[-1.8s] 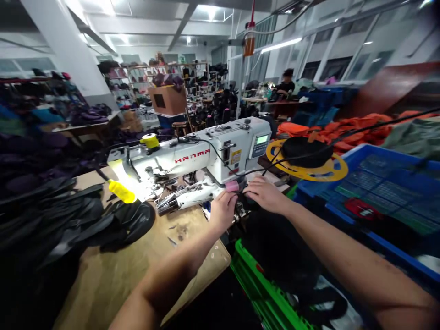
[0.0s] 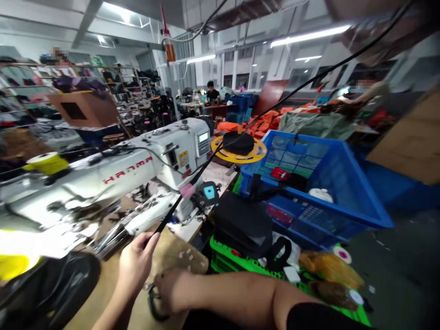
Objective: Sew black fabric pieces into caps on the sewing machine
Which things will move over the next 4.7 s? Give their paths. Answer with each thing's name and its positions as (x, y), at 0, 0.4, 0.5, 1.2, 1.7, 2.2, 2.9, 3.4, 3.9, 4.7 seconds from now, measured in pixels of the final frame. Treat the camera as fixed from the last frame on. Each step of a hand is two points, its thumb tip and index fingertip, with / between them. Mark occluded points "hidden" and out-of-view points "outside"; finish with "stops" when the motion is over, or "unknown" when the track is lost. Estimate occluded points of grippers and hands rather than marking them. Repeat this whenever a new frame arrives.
long black binding tape: (169, 215) (155, 227) (154, 228) (158, 212) (174, 205) (165, 225) (167, 213) (168, 211) (169, 211) (171, 208)
black scissors: (155, 299) (172, 264) (170, 262) (175, 262) stops
left hand: (160, 234)/(157, 240) (137, 257)/(136, 265) (134, 260)/(134, 268) (151, 269)/(152, 264) (168, 213)/(170, 214) (122, 288)/(128, 288) (88, 304)/(107, 305) unknown
right hand: (161, 314)/(163, 299) (160, 280)/(157, 274) (154, 277)/(151, 272) (162, 204)/(169, 209) (185, 282)/(181, 288) (124, 290)/(118, 290) (126, 241)/(127, 239) (120, 234)/(126, 231) (121, 235)/(125, 231) (124, 230)/(122, 231)

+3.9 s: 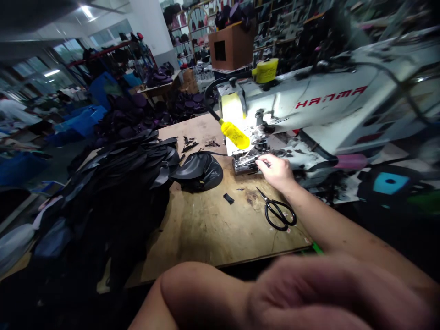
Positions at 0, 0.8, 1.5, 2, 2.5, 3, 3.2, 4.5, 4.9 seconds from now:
long black binding tape: (318, 166) (325, 164) (325, 164) (325, 160) (318, 159) (307, 156) (308, 156) (247, 157) (254, 156)
right hand: (257, 161)/(258, 161) (260, 159)/(257, 159) (257, 154)/(261, 149) (251, 159)/(261, 160) (252, 161)/(264, 160) (252, 161)/(266, 160) (252, 161)/(268, 160) (251, 159)/(262, 161) (252, 159)/(261, 159)

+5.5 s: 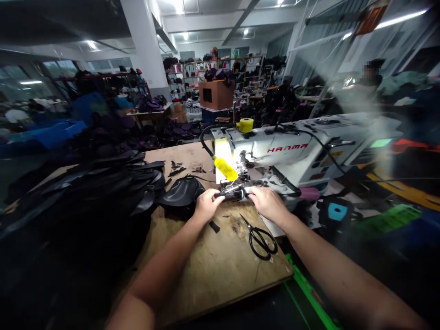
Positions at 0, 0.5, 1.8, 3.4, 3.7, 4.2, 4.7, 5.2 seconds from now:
long black binding tape: (275, 191) (291, 195) (291, 195) (265, 185) stops
black scissors: (259, 238) (259, 238) (259, 238) (228, 212) (235, 228) (259, 230) (259, 236) (259, 236)
short black tape strip: hidden hidden hidden (214, 194) (210, 224) (208, 287) stops
partly sewn black cap: (182, 196) (182, 196) (182, 196) (182, 196) (182, 196) (188, 198) (176, 225) (192, 225)
left hand: (222, 197)/(219, 194) (221, 195)/(222, 200) (220, 195)/(220, 201) (207, 196)/(207, 200) (204, 279)/(207, 273) (168, 192)/(169, 195) (155, 196)/(151, 199) (108, 187)/(112, 188)
right hand: (251, 195)/(248, 195) (253, 182)/(252, 183) (255, 183)/(251, 184) (218, 207)/(220, 211) (228, 226)/(228, 220) (238, 233)/(235, 230) (192, 210)/(187, 204) (200, 215)/(196, 212)

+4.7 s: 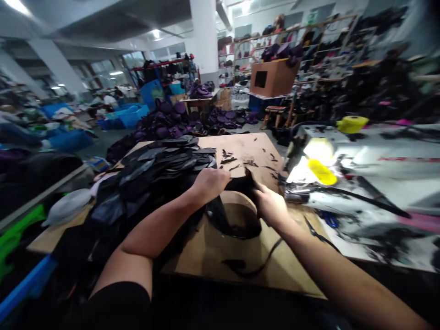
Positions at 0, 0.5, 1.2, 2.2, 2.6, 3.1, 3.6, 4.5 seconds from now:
partly sewn black cap: (234, 207) (244, 211) (244, 211) (247, 208) stops
black fabric panel: hidden hidden hidden hidden hidden (172, 171) (152, 150) (256, 256)
left hand: (230, 179)/(224, 180) (190, 164)/(190, 165) (153, 169)/(150, 169) (195, 194)/(197, 194) (178, 202)/(178, 201) (167, 177)/(167, 178) (129, 129)/(127, 133) (232, 234)/(230, 228)
right hand: (255, 198)/(249, 192) (263, 205)/(257, 201) (273, 223)/(263, 221) outside (380, 294)/(380, 287) (295, 282)/(291, 277) (264, 244)/(259, 242) (314, 261)/(309, 239)

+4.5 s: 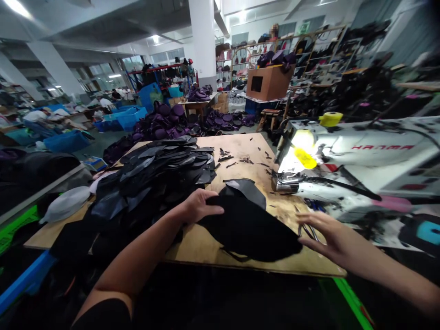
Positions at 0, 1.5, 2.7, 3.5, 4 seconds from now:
partly sewn black cap: (244, 192) (239, 208) (210, 217) hidden hidden
black fabric panel: (249, 229) (295, 282) (250, 220) (239, 217) (247, 212)
left hand: (228, 211)/(226, 209) (238, 179)/(234, 183) (245, 181)/(239, 184) (259, 178)/(252, 180) (272, 183)/(272, 183)
right hand: (298, 233)/(295, 217) (278, 238)/(278, 239) (268, 185)/(273, 190) (273, 193)/(281, 203) (286, 199)/(289, 210)

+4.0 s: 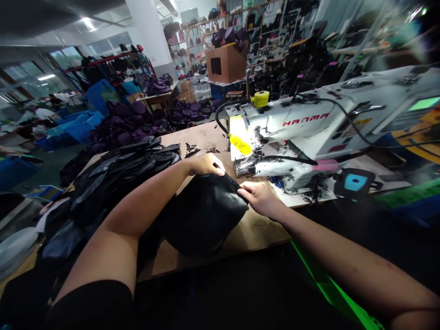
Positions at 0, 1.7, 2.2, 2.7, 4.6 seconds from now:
partly sewn black cap: hidden (193, 197) (193, 192) (193, 185) (192, 203)
black fabric panel: (205, 213) (208, 172) (213, 180) (208, 174) (216, 174)
left hand: (223, 176)/(225, 176) (225, 179)/(228, 190) unknown

